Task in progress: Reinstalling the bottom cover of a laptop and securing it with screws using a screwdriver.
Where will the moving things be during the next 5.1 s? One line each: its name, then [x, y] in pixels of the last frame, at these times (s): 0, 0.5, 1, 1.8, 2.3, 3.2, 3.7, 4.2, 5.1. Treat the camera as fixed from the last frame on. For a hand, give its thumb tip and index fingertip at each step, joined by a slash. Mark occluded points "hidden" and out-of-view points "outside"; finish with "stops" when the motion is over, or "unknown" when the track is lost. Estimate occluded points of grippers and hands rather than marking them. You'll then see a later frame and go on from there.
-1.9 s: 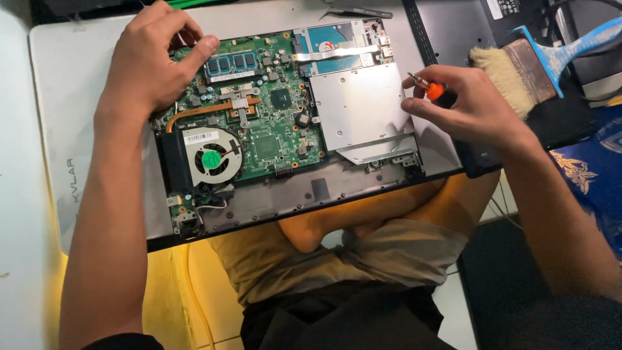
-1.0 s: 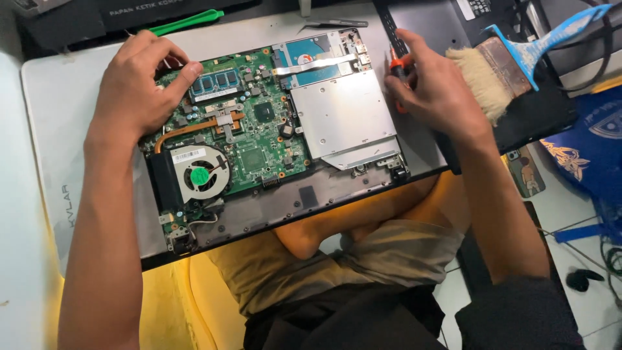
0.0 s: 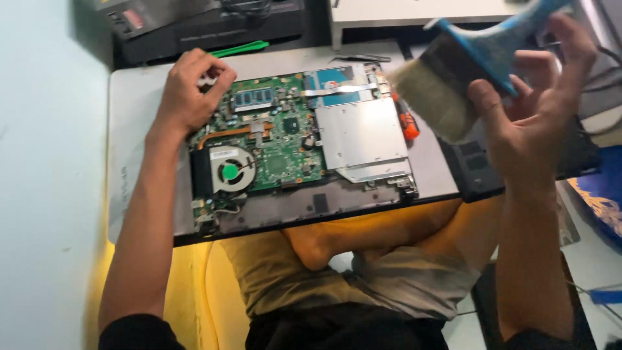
blue-handled paintbrush: [466, 64] [159, 148] [152, 152] [142, 157] stops
black laptop bottom cover: [486, 136] [486, 136] [486, 136] [516, 123] [505, 124] [511, 169] [578, 221] [480, 220] [304, 149]
left hand: [230, 70]/[228, 73] [161, 163]/[122, 138] unknown
right hand: [474, 83]/[544, 28] [305, 188]/[294, 118] [547, 180]/[514, 208] [530, 195]/[512, 214] [550, 188]/[545, 170] [572, 252]/[573, 219] unknown

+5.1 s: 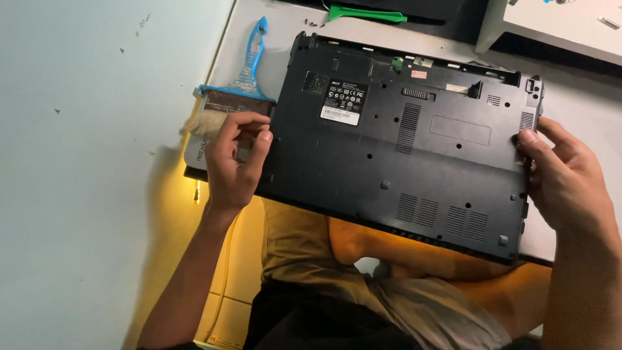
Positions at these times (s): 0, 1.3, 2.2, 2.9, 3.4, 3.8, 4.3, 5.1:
orange and black screwdriver: [549, 150] [549, 150] [549, 150] [549, 150] [549, 150] [553, 140] [614, 150] [534, 203]
black laptop bottom cover: [398, 146] [432, 147] [396, 173] [418, 136] [414, 142] [415, 141] [407, 145] [440, 151]
left hand: [266, 131]/[267, 123] [342, 152]/[330, 100] [358, 100]/[392, 76] [329, 99]/[308, 51] [330, 116]/[303, 63] [337, 123]/[301, 66] [349, 126]/[302, 53] [386, 244]/[411, 148]
right hand: [525, 134]/[514, 120] [494, 298]/[521, 249] [531, 117]/[512, 121] [544, 138]/[529, 138] [514, 154]/[539, 159] [546, 153]/[555, 148] [616, 159]/[595, 168] [507, 180]/[535, 199]

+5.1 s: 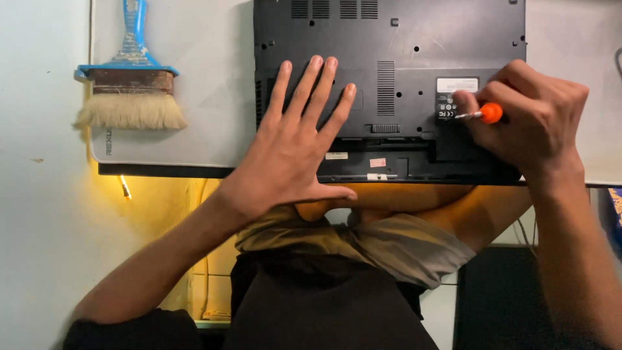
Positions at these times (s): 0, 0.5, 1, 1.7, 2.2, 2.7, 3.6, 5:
orange and black screwdriver: [489, 114] [447, 184] [440, 198] [455, 217] [492, 39] [471, 12] [494, 9] outside
black laptop bottom cover: [389, 83] [386, 80] [385, 92] [371, 101] [375, 127] [381, 121] [392, 120] [381, 113]
left hand: [355, 191]/[356, 86] [318, 149]/[365, 132] [294, 146]/[328, 116] [385, 98]/[365, 29] [402, 48]/[366, 22] outside/[330, 3] outside/[293, 6] outside/[338, 8]
right hand: [461, 98]/[490, 110] [434, 169]/[449, 128] [477, 171]/[454, 138] [487, 191]/[447, 152] [464, 38]/[471, 25] [443, 3]/[473, 27] [470, 3]/[487, 30] outside/[436, 13]

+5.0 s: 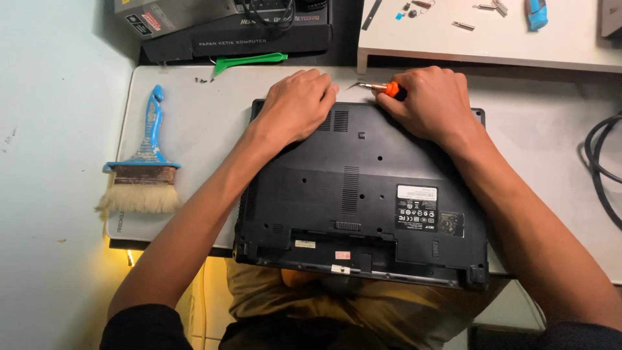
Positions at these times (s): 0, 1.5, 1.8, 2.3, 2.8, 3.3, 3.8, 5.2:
orange and black screwdriver: [391, 89] [403, 90] [406, 90] [469, 104] [490, 116] [482, 118] [485, 114] [495, 80]
black laptop bottom cover: [362, 192] [375, 190] [370, 194] [372, 168] [361, 170] [360, 168] [366, 169] [380, 171]
left hand: [337, 86]/[320, 106] [270, 176]/[240, 137] [261, 181]/[240, 144] [299, 137]/[292, 100] [428, 224]/[412, 138] [441, 276]/[490, 226] [322, 247]/[333, 192] [261, 271]/[278, 246]
right hand: [379, 94]/[407, 108] [385, 92]/[406, 99] [386, 95]/[412, 104] [445, 92]/[459, 93] [471, 102]/[480, 112] [470, 108]/[476, 109] [467, 103]/[476, 103] [477, 72]/[481, 79]

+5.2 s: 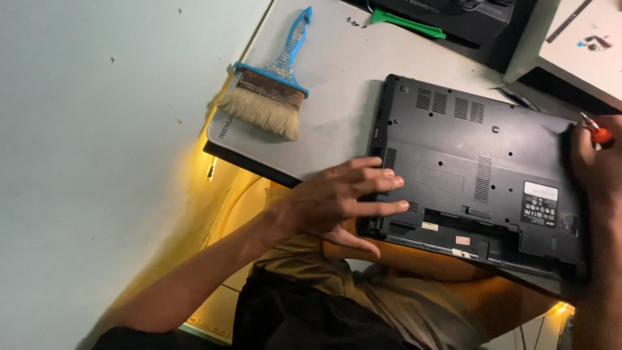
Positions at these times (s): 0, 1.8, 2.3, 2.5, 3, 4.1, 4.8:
orange and black screwdriver: [601, 135] hidden [495, 84] [487, 85] [481, 84] [495, 70] [475, 82]
black laptop bottom cover: [476, 175] hidden [490, 163] stops
left hand: [363, 223]/[407, 205] [345, 10]/[347, 9] [354, 13]/[352, 15] [357, 10]/[357, 9] [352, 13]/[355, 13] [362, 1]/[366, 9] [458, 49]/[458, 49]

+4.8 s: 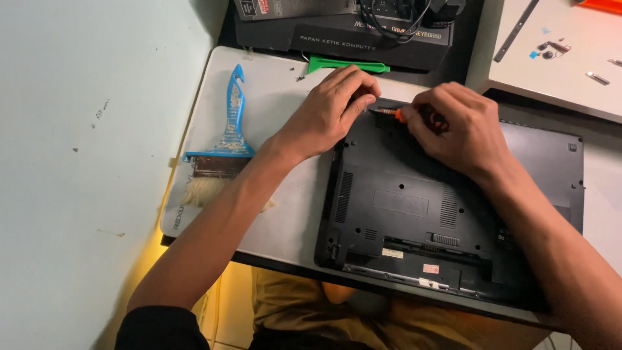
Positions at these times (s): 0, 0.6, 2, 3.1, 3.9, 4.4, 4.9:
orange and black screwdriver: [408, 116] [414, 111] [372, 240] hidden [312, 262] [315, 242] [324, 243]
small black screw: [371, 110] [375, 100] [316, 255] hidden hidden hidden hidden
left hand: [376, 96]/[377, 95] [370, 99]/[373, 102] [305, 249]/[321, 207] [299, 263]/[308, 244] [300, 258]/[311, 245] [334, 261]/[321, 250] [338, 260]/[334, 244]
right hand: [411, 110]/[418, 103] [419, 115]/[417, 103] [350, 252]/[351, 242] [281, 254]/[322, 273] [305, 283]/[324, 257] [296, 241]/[339, 239] [293, 261]/[336, 236]

